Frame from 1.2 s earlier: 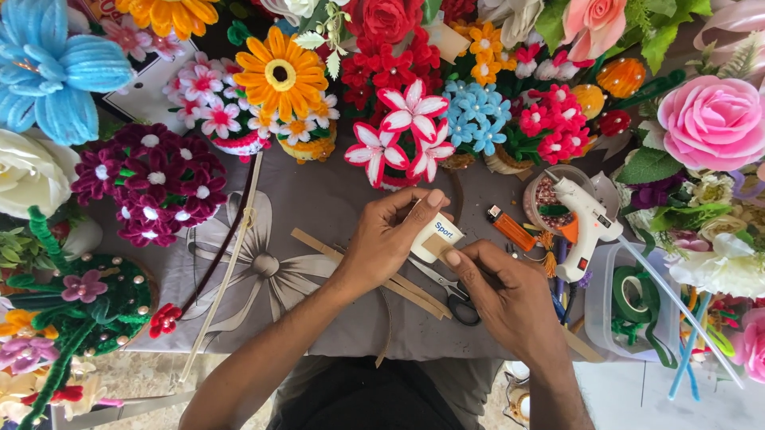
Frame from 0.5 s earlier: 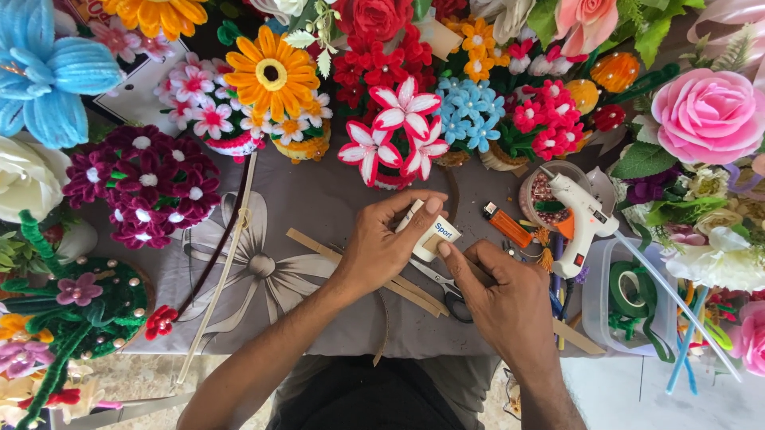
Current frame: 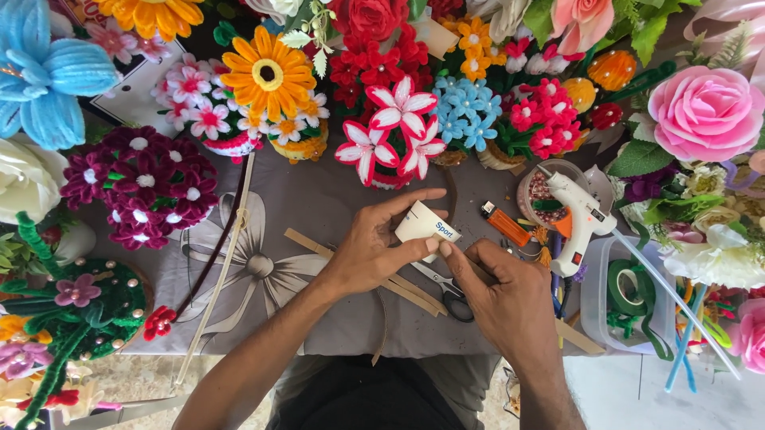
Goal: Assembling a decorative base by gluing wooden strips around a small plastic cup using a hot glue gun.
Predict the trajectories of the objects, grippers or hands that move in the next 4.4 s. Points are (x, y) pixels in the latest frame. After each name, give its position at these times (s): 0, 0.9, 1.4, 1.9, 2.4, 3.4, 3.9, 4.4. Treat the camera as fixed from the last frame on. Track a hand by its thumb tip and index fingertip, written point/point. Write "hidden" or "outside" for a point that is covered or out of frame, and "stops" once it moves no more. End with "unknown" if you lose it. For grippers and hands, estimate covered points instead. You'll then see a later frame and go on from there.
small white plastic cup: (427, 228) (426, 229) (425, 232) (426, 234) (427, 236) (428, 239) (431, 241) (439, 245)
left hand: (437, 243)/(445, 195) (421, 225)/(443, 194) (413, 218)/(451, 205) (414, 218)/(455, 212) (414, 220)/(458, 216) (414, 222)/(461, 221) (417, 226)/(464, 220) (432, 214)/(461, 207)
right hand: (448, 253)/(478, 288) (459, 262)/(468, 289) (458, 266)/(460, 292) (451, 264)/(452, 289) (451, 262)/(449, 290) (449, 266)/(443, 289) (452, 271)/(445, 295) (460, 274)/(458, 297)

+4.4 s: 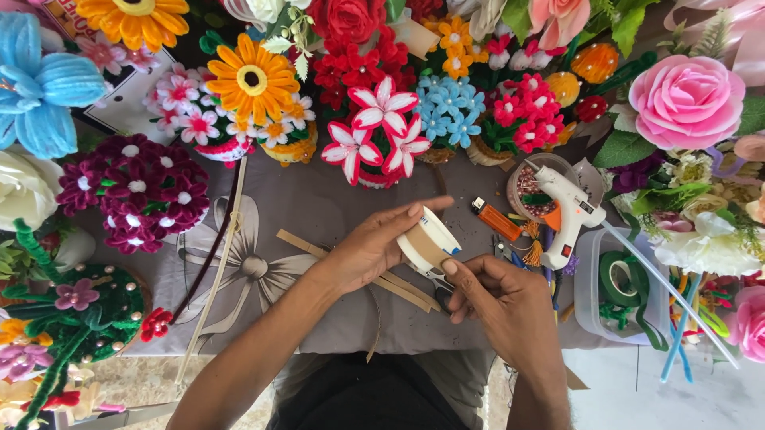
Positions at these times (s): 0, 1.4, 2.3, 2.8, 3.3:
left hand: (419, 209)/(449, 201) (425, 210)/(439, 212) (423, 206)/(442, 215) (438, 225)/(446, 214) (416, 204)/(444, 213)
right hand: (449, 267)/(447, 290) (444, 255)/(443, 281) stops

